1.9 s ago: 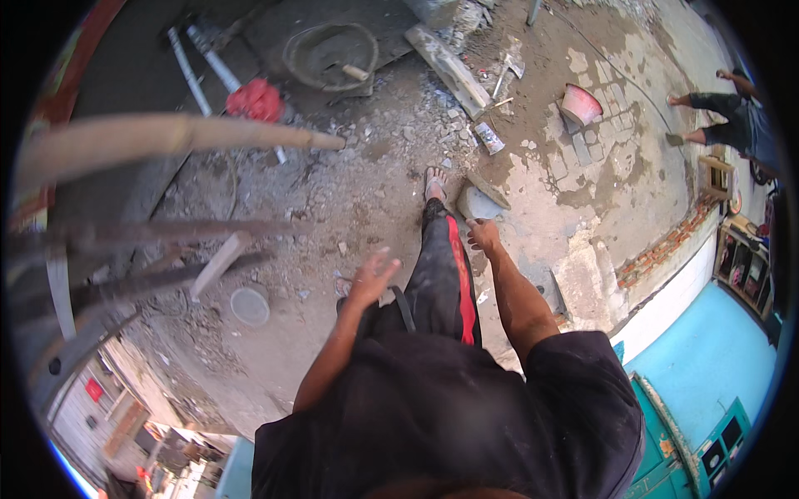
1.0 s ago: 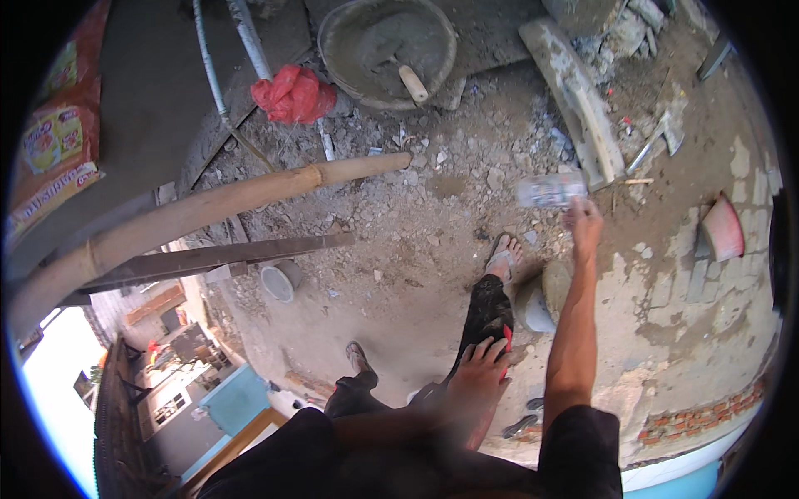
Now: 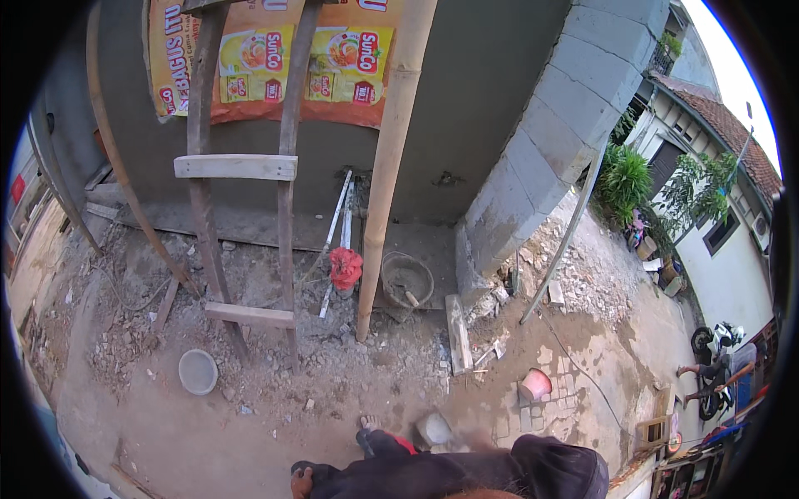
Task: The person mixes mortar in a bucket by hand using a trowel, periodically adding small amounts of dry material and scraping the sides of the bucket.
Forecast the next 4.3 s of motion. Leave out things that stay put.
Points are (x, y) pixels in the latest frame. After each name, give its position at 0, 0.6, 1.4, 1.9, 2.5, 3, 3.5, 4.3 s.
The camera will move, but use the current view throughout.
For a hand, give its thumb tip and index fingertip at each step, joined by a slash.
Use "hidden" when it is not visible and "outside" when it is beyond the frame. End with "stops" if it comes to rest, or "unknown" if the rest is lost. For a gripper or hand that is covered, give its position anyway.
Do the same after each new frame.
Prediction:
clear printed plastic cup: (386, 360) (290, 345) (182, 332) (97, 266) (125, 462) (122, 466) outside outside
left hand: (312, 466)/(311, 471) (268, 490)/(297, 489) unknown
right hand: (458, 424)/(464, 429) (295, 343)/(306, 332) (180, 321)/(196, 316) (102, 269)/(109, 269) (127, 473)/(123, 473) (123, 474)/(125, 482) outside outside

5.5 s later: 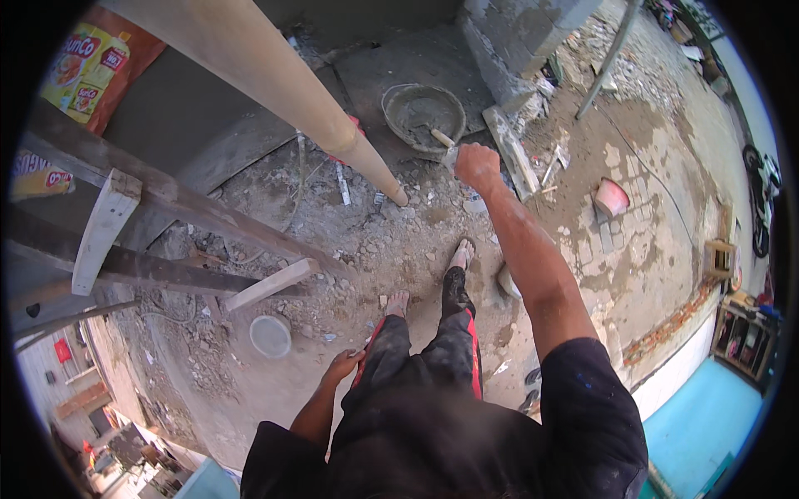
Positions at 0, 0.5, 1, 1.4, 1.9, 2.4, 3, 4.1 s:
clear printed plastic cup: (452, 158) (498, 168) (568, 299) (518, 273) (466, 150) (511, 388) (466, 398) hidden
left hand: (365, 353)/(353, 352) (412, 320)/(403, 330) (420, 296)/(391, 277) (411, 285)/(386, 265) (397, 287)/(371, 277) (397, 267)/(388, 257) (436, 277)/(415, 243) (448, 239)/(415, 236)
right hand: (457, 164)/(464, 159) (501, 189)/(507, 177) (560, 308)/(564, 313) (515, 273)/(521, 275) (469, 154)/(477, 155) (499, 391)/(500, 396) (471, 389)/(466, 390) (439, 153)/(445, 141)

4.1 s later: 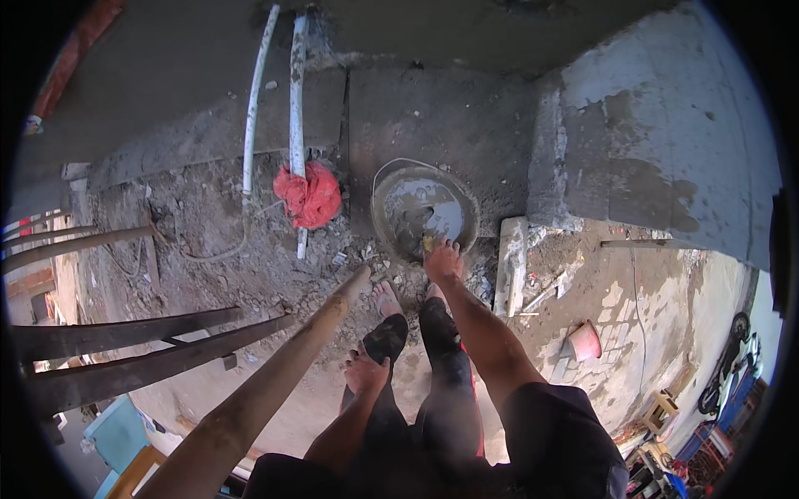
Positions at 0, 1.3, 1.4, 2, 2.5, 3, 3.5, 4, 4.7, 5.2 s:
trowel with wooden handle: (428, 232) (431, 229) (461, 227) (446, 231) (420, 237) (448, 220) (419, 226) (441, 219) (460, 218) (419, 236)
left hand: (386, 363)/(354, 343) (399, 372)/(378, 359) stops
right hand: (423, 253)/(439, 236) (446, 244)/(452, 247) (452, 243)/(461, 243) (442, 245)/(454, 247) (428, 239)/(425, 252) (452, 238)/(457, 234) (423, 251)/(429, 257) (452, 240)/(457, 244) (465, 242)/(472, 239) (425, 271)/(432, 263)

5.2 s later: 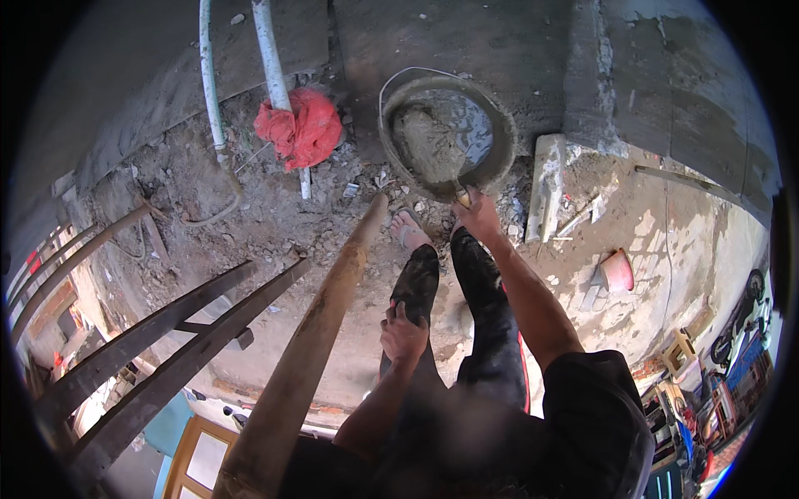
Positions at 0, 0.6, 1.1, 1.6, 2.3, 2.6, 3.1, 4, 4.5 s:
trowel with wooden handle: (442, 162) (467, 153) (666, 165) (487, 133) (437, 177) (669, 162) (493, 129) (637, 164) (484, 131)
left hand: (419, 319)/(400, 303) (415, 312)/(394, 296) (413, 306)/(395, 289) (420, 316)/(402, 298) (418, 307)/(399, 292) (424, 303)/(405, 287) (422, 319)/(403, 301) (420, 310)/(402, 292) (421, 318)/(402, 301)
right hand: (452, 203)/(459, 192) (478, 192)/(491, 186) (660, 176)/(650, 181) (493, 165)/(499, 160) (479, 229)/(494, 208) (669, 202)/(659, 201) (501, 159)/(510, 158) (640, 184)/(632, 186) (482, 159)/(489, 158)

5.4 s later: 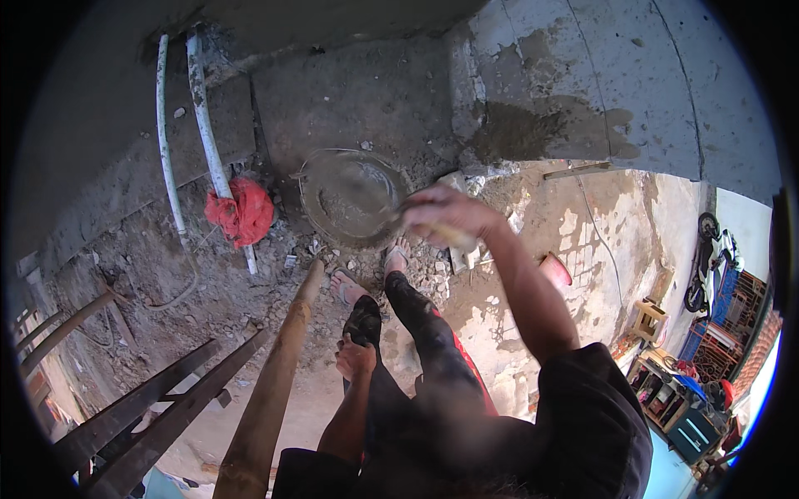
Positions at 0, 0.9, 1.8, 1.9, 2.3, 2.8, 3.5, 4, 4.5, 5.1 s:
trowel with wooden handle: (390, 210) (357, 202) (353, 218) (402, 200) (362, 218) (323, 212) (417, 189) (361, 213) (366, 142) (398, 189)
left hand: (366, 345)/(347, 335) (378, 358)/(358, 348) (371, 358)/(352, 346) (371, 358)/(352, 347) (370, 360)/(352, 349) (364, 346)/(346, 336) (370, 347)/(351, 336) (373, 354)/(354, 344) (365, 338)/(346, 329) (370, 342)/(351, 333)
right hand: (406, 215)/(404, 215) (386, 213)/(382, 206) (376, 231)/(379, 241) (399, 221)/(410, 228) (372, 242)/(382, 235) (357, 244)/(364, 223) (439, 226)/(443, 215) (381, 239)/(389, 231) (405, 150)/(408, 154) (415, 220)/(419, 215)

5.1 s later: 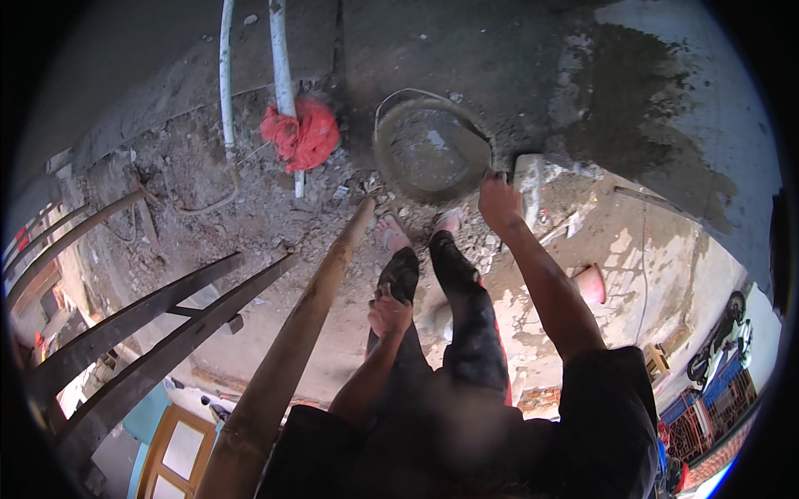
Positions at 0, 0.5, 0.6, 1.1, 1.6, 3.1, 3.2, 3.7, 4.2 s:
trowel with wooden handle: (474, 151) (425, 167) (429, 166) (666, 42) (465, 158) (527, 137) (482, 192) (420, 165) (436, 174)
left hand: (402, 300)/(385, 284) (399, 306)/(382, 288) (397, 299)/(380, 285) (385, 283)/(359, 276) (402, 313)/(376, 292) (414, 296)/(385, 279) (417, 302)/(387, 283) (406, 318)/(383, 302) (403, 319)/(383, 300)
right hand: (484, 189)/(490, 185) (443, 203)/(454, 192) (455, 203)/(466, 191) (650, 58)/(645, 70) (479, 195)/(482, 192) (546, 210)/(541, 198) (511, 232)/(507, 216) (449, 174)/(449, 172) (461, 185)/(462, 182)

